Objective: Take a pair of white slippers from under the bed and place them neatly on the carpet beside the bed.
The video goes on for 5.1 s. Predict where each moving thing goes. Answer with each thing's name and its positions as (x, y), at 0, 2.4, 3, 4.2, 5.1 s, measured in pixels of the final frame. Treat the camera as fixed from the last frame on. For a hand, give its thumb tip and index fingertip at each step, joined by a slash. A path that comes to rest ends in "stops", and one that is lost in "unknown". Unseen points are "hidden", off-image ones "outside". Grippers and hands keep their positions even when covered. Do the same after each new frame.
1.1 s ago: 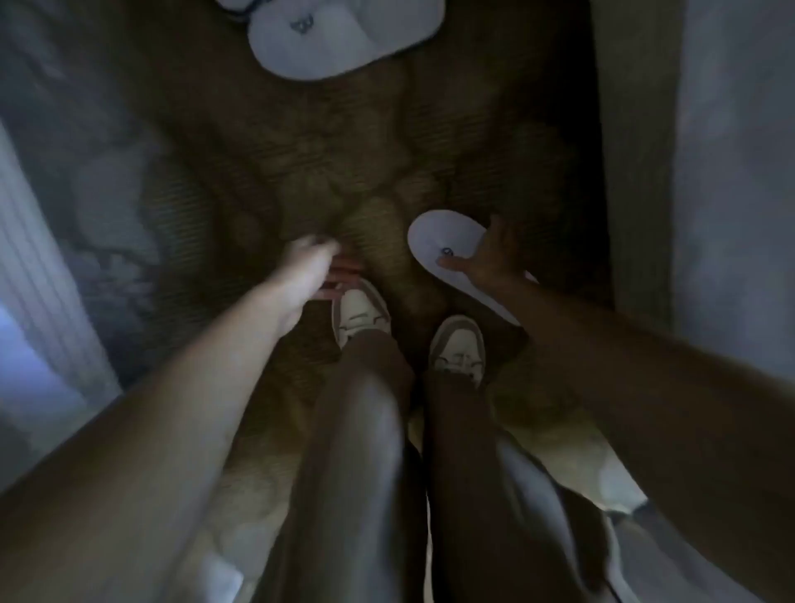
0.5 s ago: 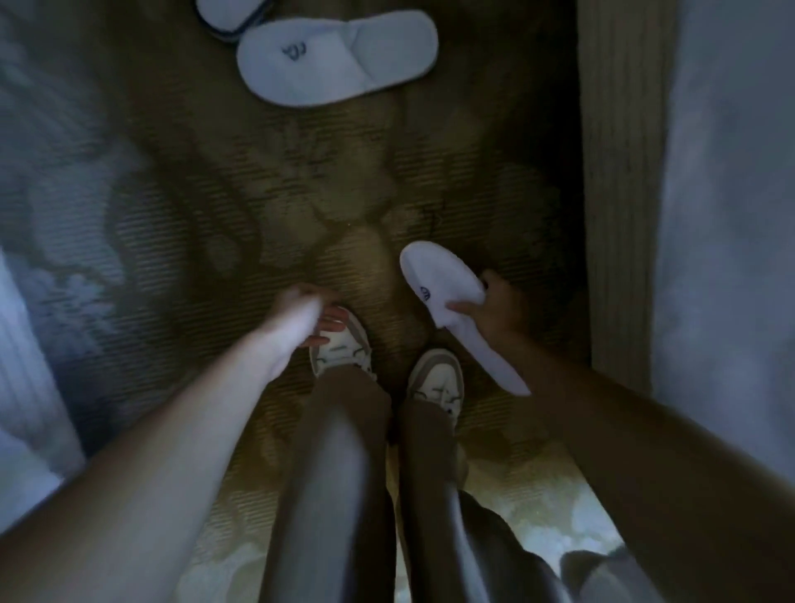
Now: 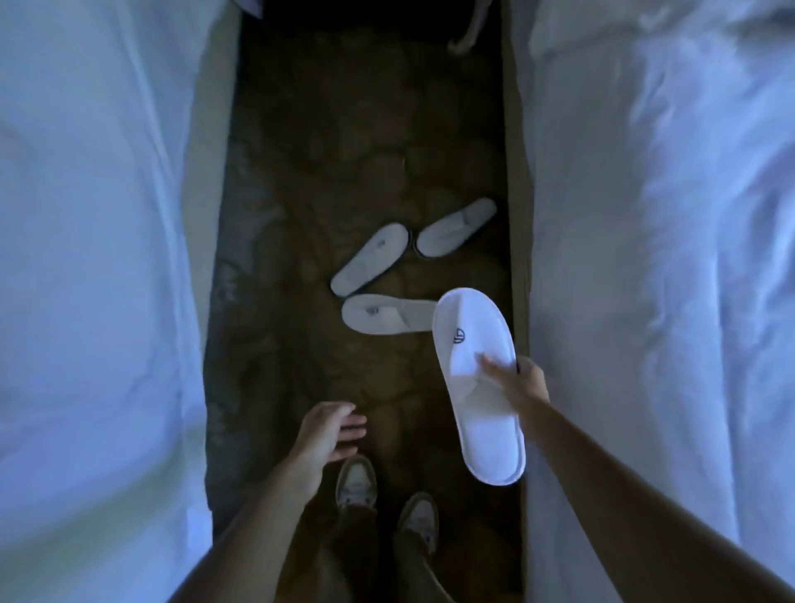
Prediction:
white slipper with round logo: (477, 383) (288, 457) outside hidden outside
white slipper with looped logo: (391, 315) outside outside hidden outside
left hand: (350, 405)/(356, 406) outside unknown
right hand: (477, 354)/(490, 365) (204, 410)/(256, 387) unknown

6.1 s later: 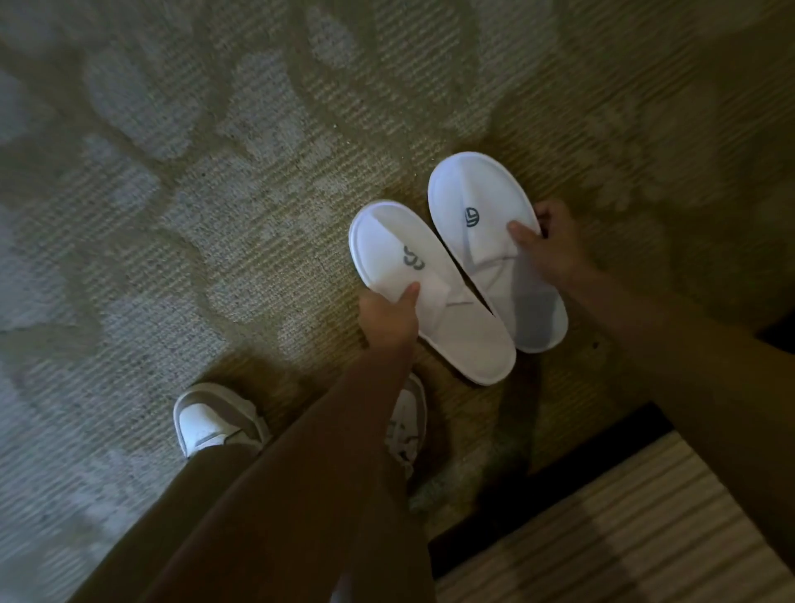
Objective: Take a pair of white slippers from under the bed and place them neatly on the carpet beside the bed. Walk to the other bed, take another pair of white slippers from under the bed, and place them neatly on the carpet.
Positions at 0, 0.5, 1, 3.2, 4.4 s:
left hand: (416, 284)/(382, 290) (414, 276)/(355, 285) unknown
right hand: (511, 225)/(530, 219) (504, 234)/(528, 222) outside/(739, 483) unknown

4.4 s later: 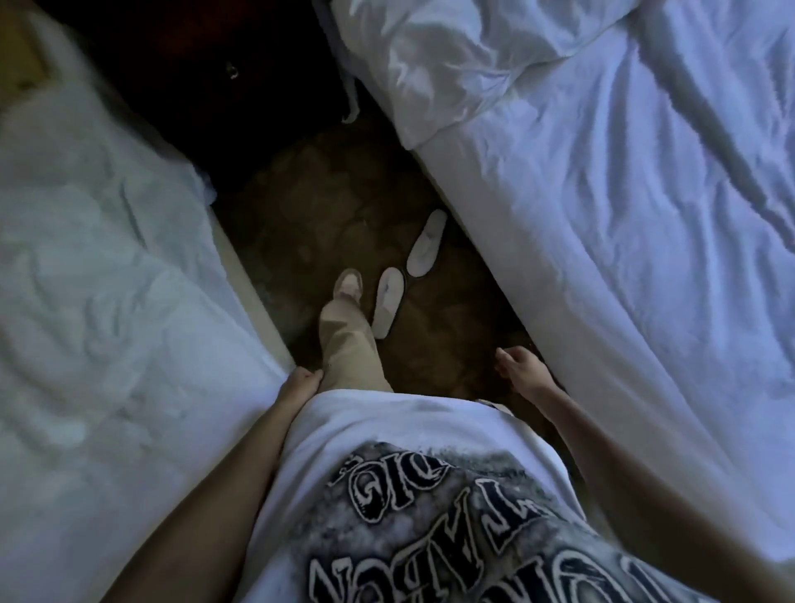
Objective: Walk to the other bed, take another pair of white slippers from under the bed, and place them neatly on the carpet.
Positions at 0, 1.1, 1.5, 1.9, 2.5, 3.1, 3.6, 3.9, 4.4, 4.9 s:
dark-trimmed white slipper with logo: (388, 302) (388, 302) (388, 302) (384, 305) (352, 282) (359, 244) (349, 227) (353, 230) (302, 246) (312, 297)
plain dark-trimmed white slipper: (426, 242) (426, 242) (426, 242) (426, 242) (426, 242) (426, 242) (425, 251) (416, 242) (390, 218) (448, 275)
left hand: (320, 370)/(317, 388) (349, 228)/(347, 231) (360, 231)/(356, 231) (372, 248)/(369, 249) (389, 240)/(388, 240) (411, 238)/(431, 242) (411, 247)/(442, 254) (407, 239)/(425, 240) (381, 219)/(397, 219) (438, 274)/(449, 264)
right hand: (496, 348)/(496, 367) (353, 303)/(370, 326) (371, 291)/(392, 309) (377, 293)/(397, 312) (368, 285)/(361, 298) (364, 250)/(354, 259) (348, 234)/(343, 239) (351, 238)/(345, 243) (310, 256)/(297, 277) (316, 308)/(301, 330)

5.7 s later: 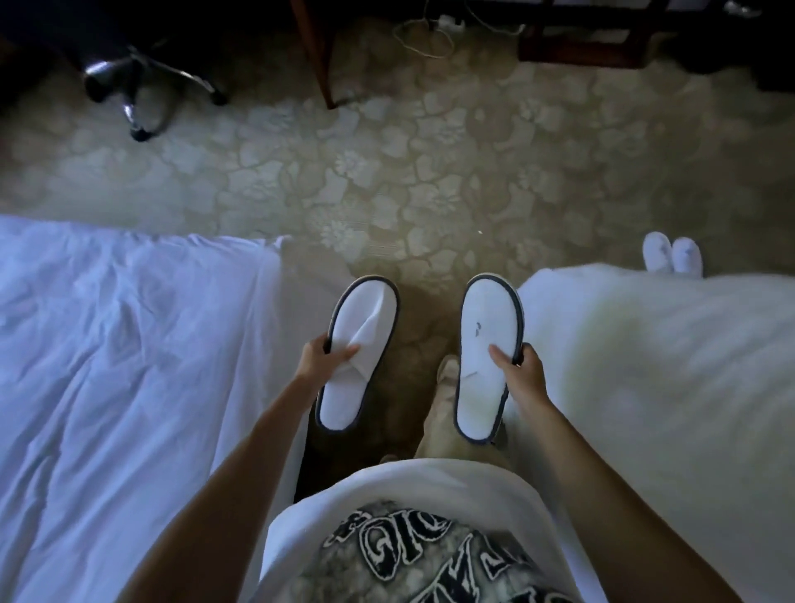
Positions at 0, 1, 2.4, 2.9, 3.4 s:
dark-trimmed white slipper with logo: (487, 357) (283, 43) (207, 223) (222, 228) (218, 226)
plain dark-trimmed white slipper: (356, 353) (196, 68) (180, 223) (198, 226) (198, 225)
left hand: (361, 346)/(347, 356) (191, 61)/(185, 79) (180, 220)/(168, 221) (196, 226)/(185, 227) (194, 226)/(183, 227)
right hand: (490, 346)/(503, 348) (275, 27)/(288, 32) (208, 220)/(218, 222) (223, 227)/(232, 230) (218, 221)/(236, 229)

